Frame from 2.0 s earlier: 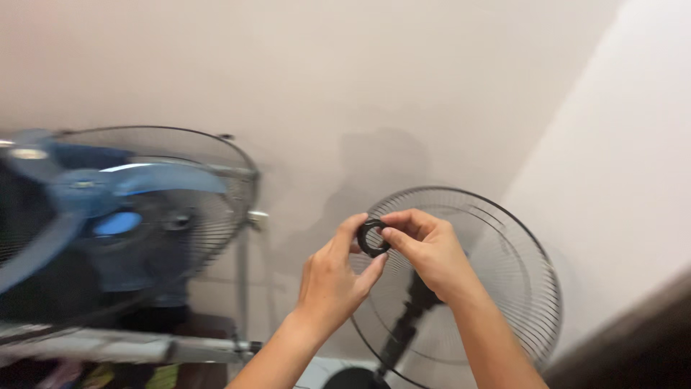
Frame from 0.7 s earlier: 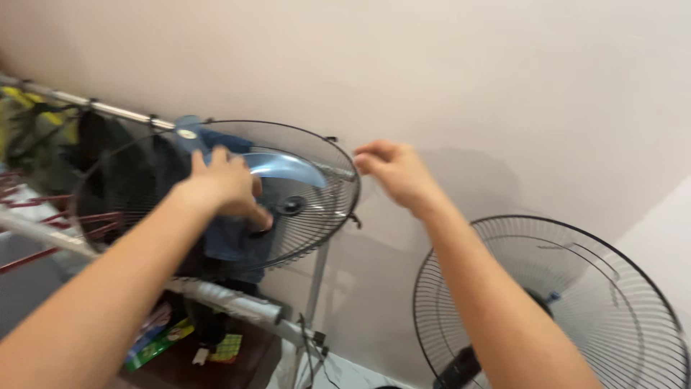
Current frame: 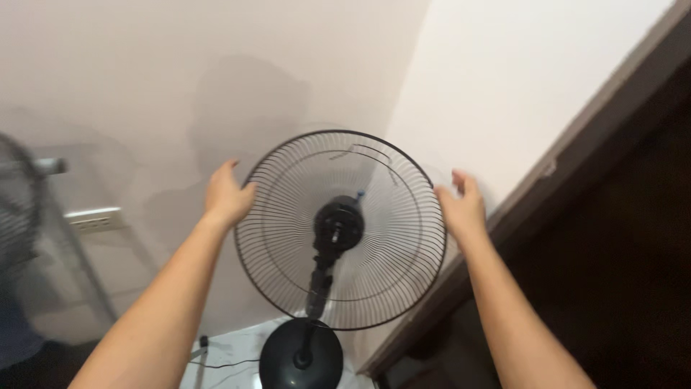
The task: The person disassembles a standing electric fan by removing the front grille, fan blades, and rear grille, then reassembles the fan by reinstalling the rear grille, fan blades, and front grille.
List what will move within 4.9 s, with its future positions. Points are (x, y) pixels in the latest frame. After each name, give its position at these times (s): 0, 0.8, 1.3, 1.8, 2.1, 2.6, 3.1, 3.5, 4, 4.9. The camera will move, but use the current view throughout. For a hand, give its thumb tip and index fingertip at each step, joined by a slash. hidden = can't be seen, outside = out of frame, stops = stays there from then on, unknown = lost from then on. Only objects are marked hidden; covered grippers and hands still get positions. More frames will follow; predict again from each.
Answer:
black wire rear fan grille: (339, 228) (348, 223) (343, 230) (357, 175) (365, 166) (256, 81) outside outside outside outside
left hand: (255, 182)/(233, 158) (244, 198)/(246, 192) (229, 206)/(228, 199) (221, 128)/(227, 121) (226, 110)/(231, 102) outside outside outside outside (36, 377)/(48, 362)
right hand: (438, 189)/(456, 173) (442, 237)/(435, 235) (441, 232)/(435, 233) (472, 171)/(460, 175) (486, 162)/(474, 167) (438, 84)/(430, 89) (154, 85)/(162, 74) (64, 132)/(61, 107) (10, 160)/(20, 138) (38, 172)/(56, 162)

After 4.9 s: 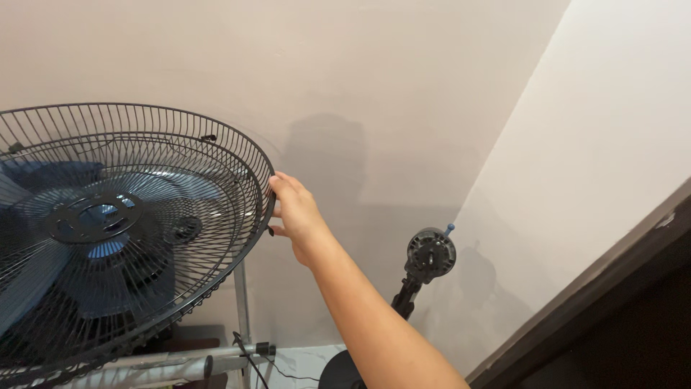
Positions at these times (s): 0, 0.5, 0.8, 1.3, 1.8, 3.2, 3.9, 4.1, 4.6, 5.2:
black wire rear fan grille: (93, 218) (109, 214) (109, 214) (109, 214) hidden hidden hidden hidden hidden hidden
left hand: (245, 318)/(250, 311) (335, 363)/(336, 351) (371, 350)/(371, 336) (401, 289)/(394, 267) (409, 297)/(407, 290) (405, 252)/(397, 251) (407, 253)/(395, 244) (424, 264)/(410, 233) (428, 260)/(414, 237) (428, 259)/(415, 236)
right hand: (276, 178)/(272, 173) (303, 201)/(292, 198) (339, 293)/(335, 283) (411, 311)/(428, 301) (394, 298)/(408, 294) (432, 273)/(435, 268) (448, 273)/(455, 260) (437, 268)/(443, 254) (433, 264)/(443, 250) (434, 264)/(444, 246)

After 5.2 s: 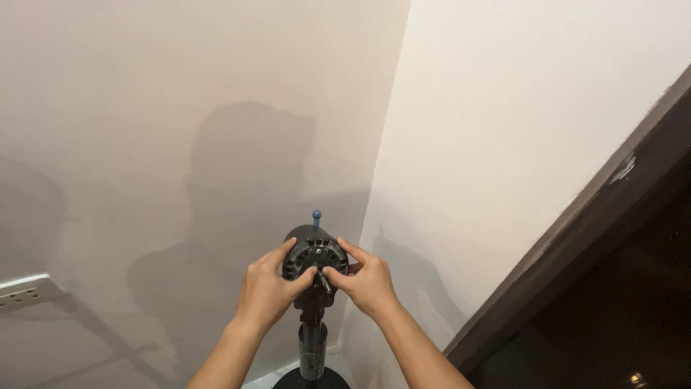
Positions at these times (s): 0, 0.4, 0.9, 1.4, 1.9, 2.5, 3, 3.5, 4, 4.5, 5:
left hand: (312, 270)/(289, 239) (298, 255)/(290, 242) (294, 256)/(290, 245) (293, 258)/(288, 248) (295, 252)/(285, 236) stops
right hand: (326, 273)/(340, 240) (329, 274)/(343, 241) (328, 273)/(341, 241) (329, 273)/(343, 242) (348, 242)/(338, 241) (348, 234)/(326, 235) (327, 259)/(338, 241) (332, 265)/(325, 258) (322, 265)/(325, 255) stops

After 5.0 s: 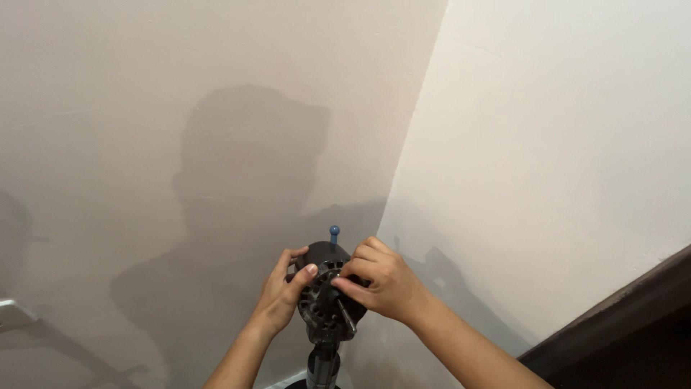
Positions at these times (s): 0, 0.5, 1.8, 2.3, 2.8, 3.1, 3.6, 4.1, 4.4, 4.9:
right hand: (338, 283)/(347, 277) (342, 285)/(339, 275) (344, 286)/(342, 278) (342, 280)/(345, 273) (346, 282)/(343, 274) (342, 279)/(345, 270) (345, 279)/(340, 272) (349, 277)/(345, 270) (345, 279)/(348, 274) (380, 283)/(379, 272)

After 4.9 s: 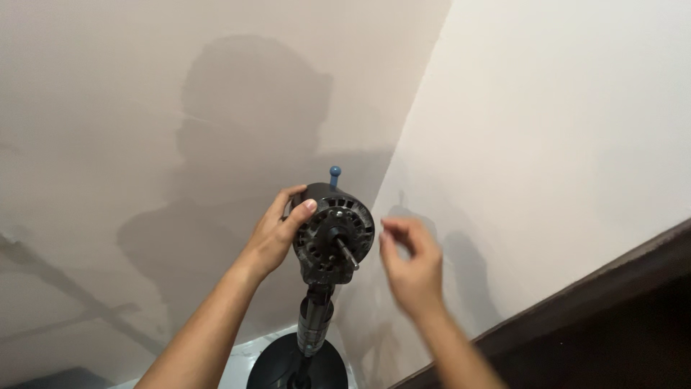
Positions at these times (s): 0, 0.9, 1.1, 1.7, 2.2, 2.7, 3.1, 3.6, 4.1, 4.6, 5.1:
left hand: (310, 204)/(303, 189) (312, 202)/(312, 185) (312, 205)/(310, 183) (316, 221)/(315, 181) (312, 216)/(313, 181) (313, 216)/(313, 183) (310, 215)/(312, 182) (313, 217)/(313, 184) (312, 220)/(312, 185) stops
right hand: (382, 232)/(383, 221) (327, 262)/(334, 265) (351, 263)/(381, 238) (334, 290)/(381, 222) (347, 288)/(374, 219) (341, 222)/(341, 215) (337, 222)/(344, 215) (345, 222)/(347, 221) (344, 219)/(348, 213) (340, 225)/(346, 224) (340, 224)/(346, 220)

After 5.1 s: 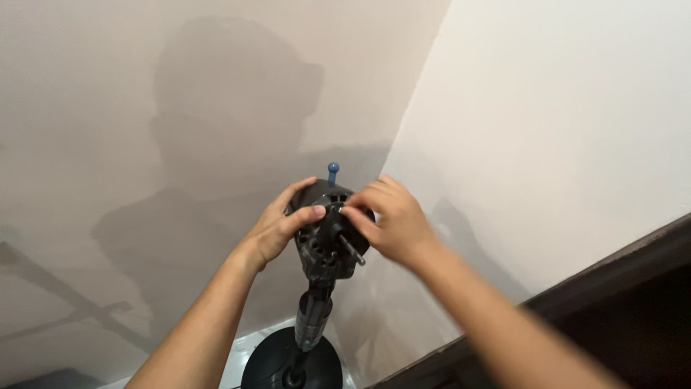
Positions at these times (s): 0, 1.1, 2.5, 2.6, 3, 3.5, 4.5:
black wire rear fan grille: hidden hidden hidden hidden hidden (412, 169) (345, 248)
black fan stand with motor head: (330, 225) (326, 231) (374, 250) stops
left hand: (320, 212)/(316, 180) (304, 226)/(285, 195) unknown
right hand: (349, 212)/(354, 208) (394, 305)/(388, 319) outside outside outside (587, 215)/(573, 182) (465, 261)/(459, 246)

